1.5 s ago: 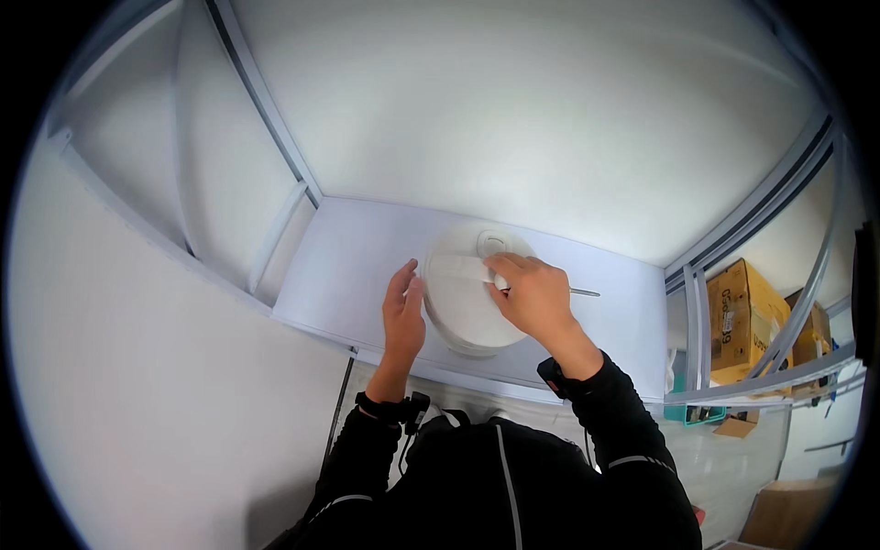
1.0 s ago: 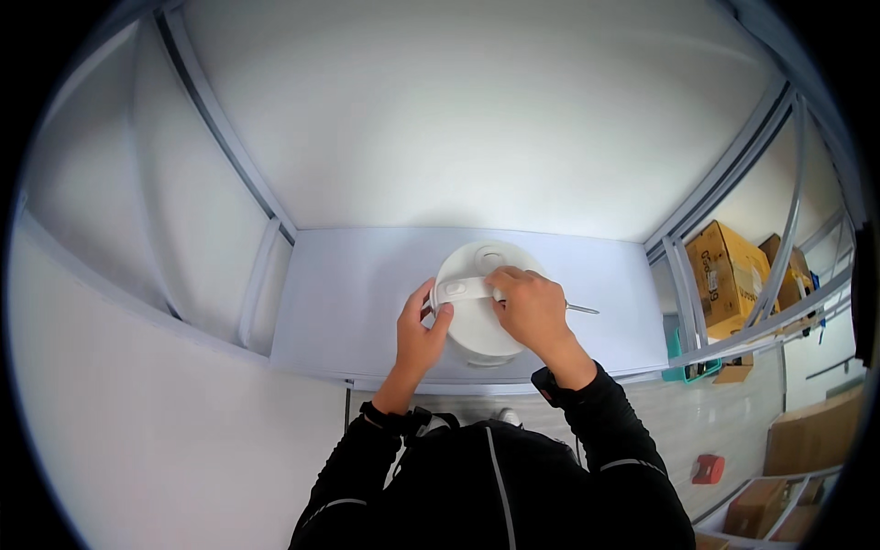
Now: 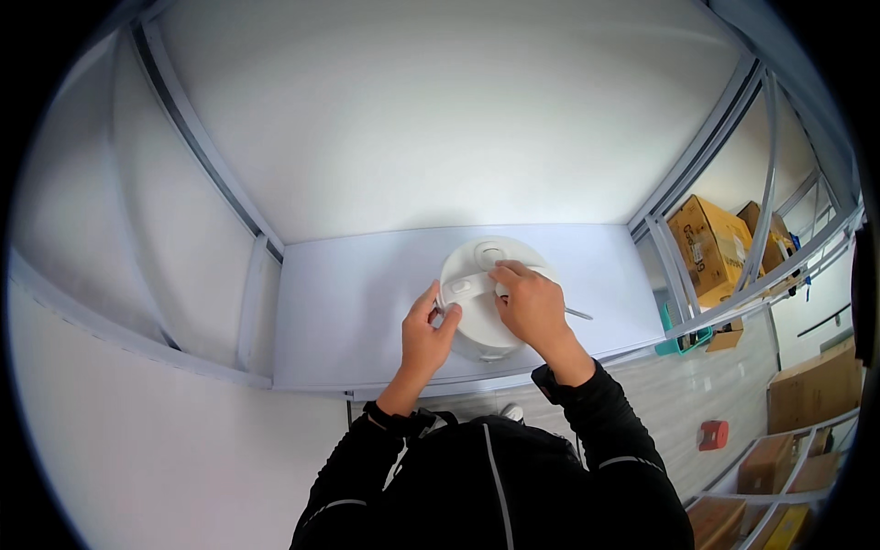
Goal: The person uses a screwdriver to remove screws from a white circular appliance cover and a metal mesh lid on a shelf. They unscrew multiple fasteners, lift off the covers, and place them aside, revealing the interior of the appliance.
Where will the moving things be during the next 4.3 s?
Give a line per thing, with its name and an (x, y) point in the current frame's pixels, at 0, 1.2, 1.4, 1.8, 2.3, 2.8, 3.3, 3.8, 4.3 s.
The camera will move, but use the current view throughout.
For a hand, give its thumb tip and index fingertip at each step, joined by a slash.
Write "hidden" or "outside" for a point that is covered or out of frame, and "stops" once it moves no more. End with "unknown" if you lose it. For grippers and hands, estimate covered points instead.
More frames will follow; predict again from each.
white round appliance cover: (492, 291) (491, 289) (493, 287) (498, 272) (566, 282) (624, 292) (605, 300) (610, 287) (606, 288)
red and black screwdriver with white cap: (533, 300) (555, 319) (559, 321) (587, 310) (640, 339) (673, 326) (671, 330) (670, 334) (688, 313)
small cream round valve cap: hidden hidden hidden hidden hidden (606, 283) (589, 299) (595, 295) (602, 290)
left hand: (457, 307)/(436, 282) (467, 294)/(452, 272) (469, 291)/(454, 272) (468, 288)/(450, 261) (526, 302)/(500, 243) (596, 302)/(587, 277) (583, 322)/(559, 292) (604, 309)/(602, 283) (613, 324)/(616, 305)
right hand: (504, 294)/(496, 275) (542, 315)/(550, 277) (545, 316)/(557, 271) (565, 297)/(569, 265) (612, 335)/(623, 323) (642, 339)/(639, 334) (624, 354)/(622, 342) (664, 337)/(667, 313) (678, 319)/(688, 300)

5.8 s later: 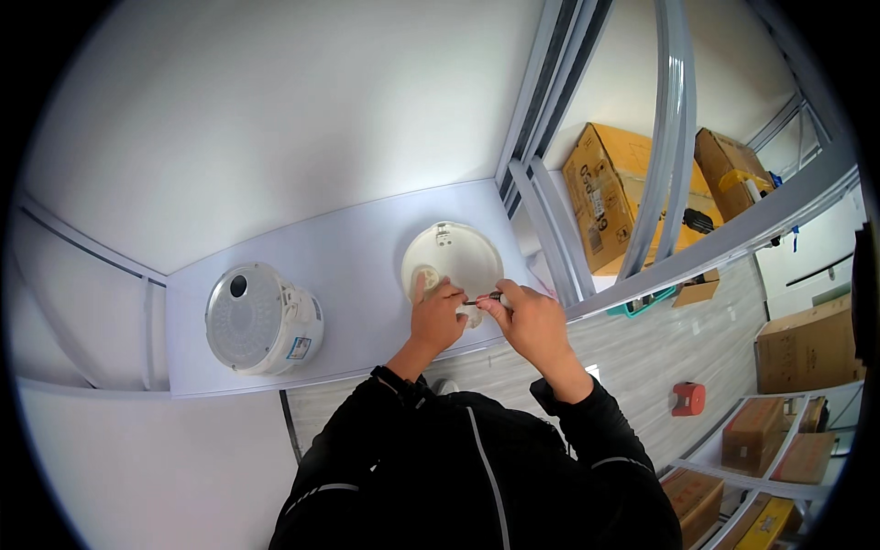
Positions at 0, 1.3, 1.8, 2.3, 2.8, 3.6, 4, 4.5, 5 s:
white round appliance cover: (451, 268) (450, 269) (425, 272) (427, 273) (427, 272) (426, 282) (419, 281) stops
red and black screwdriver with white cap: (490, 298) (505, 284) (527, 291) (518, 296) (506, 301) (494, 318) stops
small cream round valve cap: (425, 279) (425, 279) (400, 282) (401, 282) (402, 281) (393, 288) (392, 289) (389, 288) (374, 282)
left hand: (461, 316)/(465, 302) (467, 305)/(465, 303) (441, 298)/(436, 302) (408, 279)/(409, 277) (414, 296)/(395, 271) (408, 298)/(394, 277) (409, 294)/(391, 282) (405, 288)/(383, 291) (382, 272)/(370, 282)
right hand: (495, 312)/(502, 286) (502, 287)/(516, 262) (526, 286)/(542, 262) (518, 288)/(531, 262) (500, 292)/(509, 267) (481, 292)/(490, 268) (465, 291)/(473, 271) (456, 292)/(469, 275) (454, 296)/(468, 281)

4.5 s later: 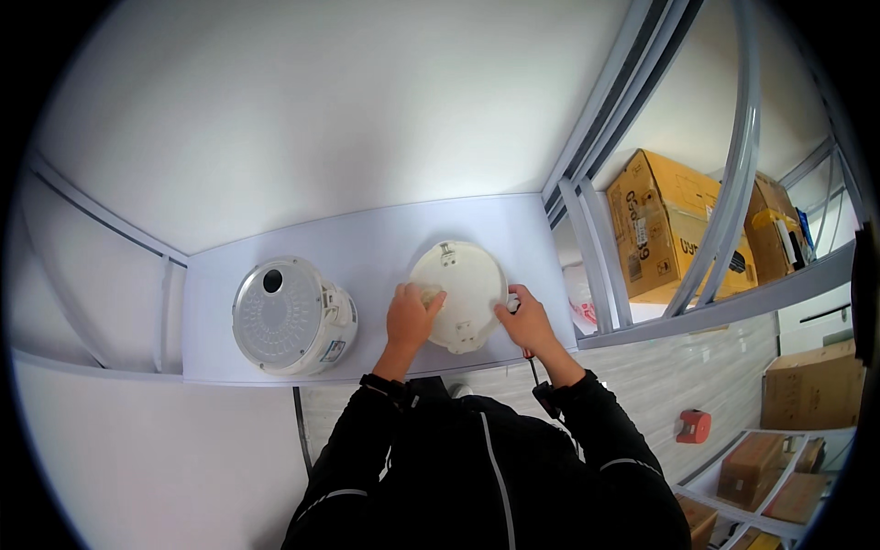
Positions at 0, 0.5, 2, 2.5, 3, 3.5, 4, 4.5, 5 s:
white round appliance cover: (457, 293) (458, 293) (442, 295) stops
red and black screwdriver with white cap: (523, 334) (523, 337) (500, 322) (530, 331) (553, 341) (549, 355) (550, 353) (568, 365) (574, 373)
small cream round valve cap: (429, 296) (414, 289) (441, 284) (478, 295) (515, 309) (522, 303) (527, 301) stops
thin white sealing ring: hidden hidden hidden (500, 307) (516, 321) (528, 331) (533, 338) stops
left hand: (443, 297)/(419, 296) (422, 278)/(407, 287) (462, 280)/(448, 284) (465, 269)/(481, 285) (520, 321)/(516, 299) (521, 314)/(524, 295) (523, 311)/(536, 287) (524, 322)/(537, 309) (533, 335)/(537, 325)
right hand: (496, 306)/(508, 290) (493, 310)/(507, 295) (477, 324)/(486, 305) (499, 313)/(502, 289) (539, 332)/(546, 326) (537, 332)/(541, 331) (535, 336)/(550, 324) (554, 339)/(562, 324) (560, 349)/(568, 333)

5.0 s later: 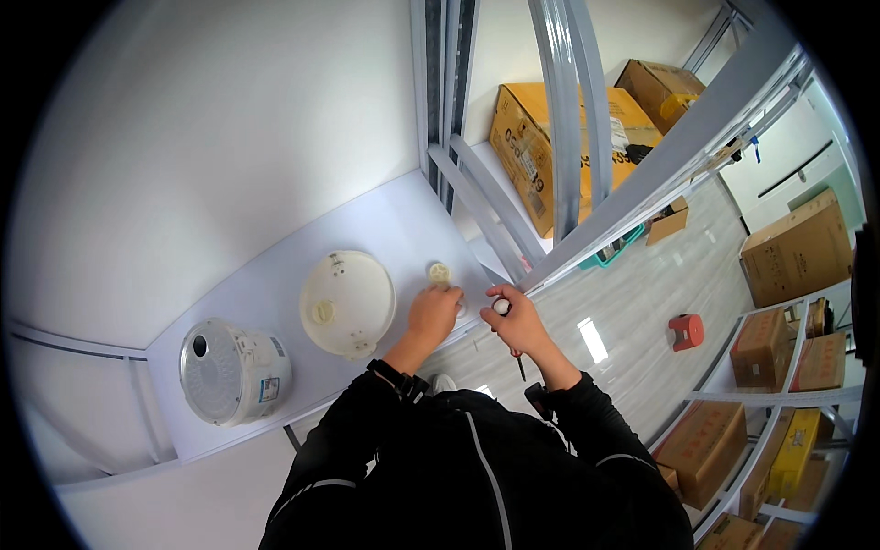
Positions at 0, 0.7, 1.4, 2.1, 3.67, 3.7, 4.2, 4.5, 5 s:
red and black screwdriver with white cap: (509, 330) (427, 325) (391, 329) (389, 333) (377, 330) stops
left hand: (458, 307)/(458, 296) (366, 363)/(355, 333) (384, 353)/(378, 318) (391, 351)/(383, 314) (382, 321)/(382, 317) stops
right hand: (484, 312)/(488, 293) (420, 320)/(417, 282) (387, 338)/(392, 309) (380, 336)/(394, 313) (372, 335)/(380, 311) (367, 335)/(375, 310) (376, 332)/(381, 306) stops

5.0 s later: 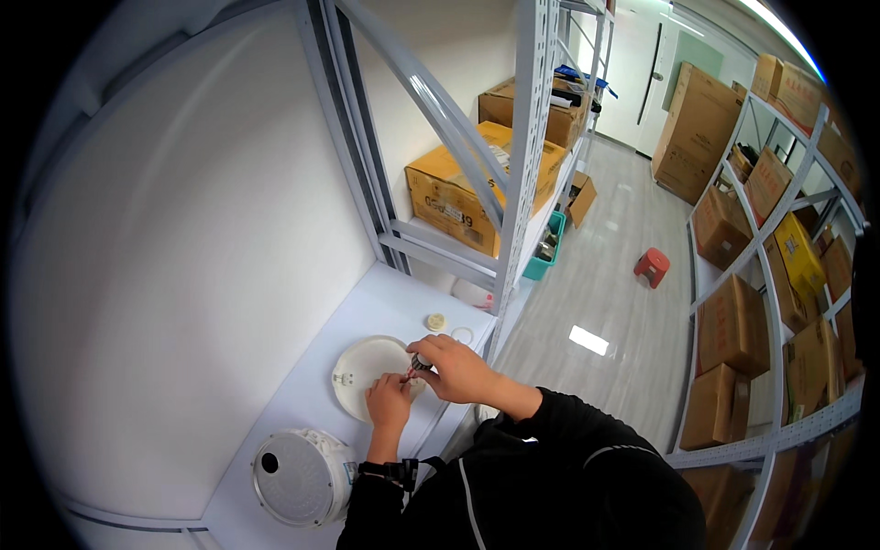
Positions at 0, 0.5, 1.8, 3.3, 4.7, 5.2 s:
white round appliance cover: (375, 378) (377, 379) (370, 385) (384, 370) (398, 369) (398, 367)
red and black screwdriver with white cap: (417, 367) (447, 329) (507, 291) (438, 345) (441, 360) (443, 366)
left hand: (408, 385)/(405, 381) (410, 369)/(409, 364) (419, 361)/(389, 350) (433, 380)/(412, 377) (445, 399)/(422, 388) (444, 399)/(422, 388)
right hand: (420, 375)/(410, 352) (449, 336)/(448, 308) (514, 298)/(506, 274) (444, 352)/(436, 328) (444, 365)/(439, 345) (445, 365)/(439, 343)

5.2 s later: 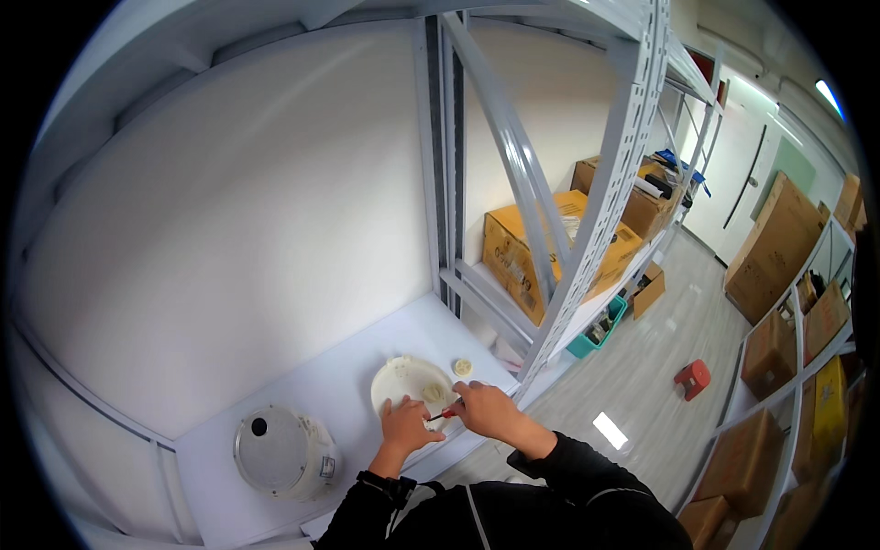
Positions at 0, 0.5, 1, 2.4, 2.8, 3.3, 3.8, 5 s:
red and black screwdriver with white cap: (451, 410) (452, 408) (448, 407) (447, 411) (438, 408) (419, 405) (410, 404) (427, 405)
left hand: (442, 439)/(426, 421) (439, 441)/(425, 423) (439, 441)/(424, 423) (443, 441)/(424, 423) (425, 426)/(420, 421) (421, 425)/(418, 414) (421, 421)/(420, 409) (431, 422)/(426, 417)
right hand: (453, 410)/(456, 389) (448, 414)/(445, 392) (441, 411)/(442, 388) (446, 417)/(445, 394) (437, 415)/(430, 393) (421, 414)/(410, 387) (408, 414)/(398, 385) (424, 417)/(420, 396)

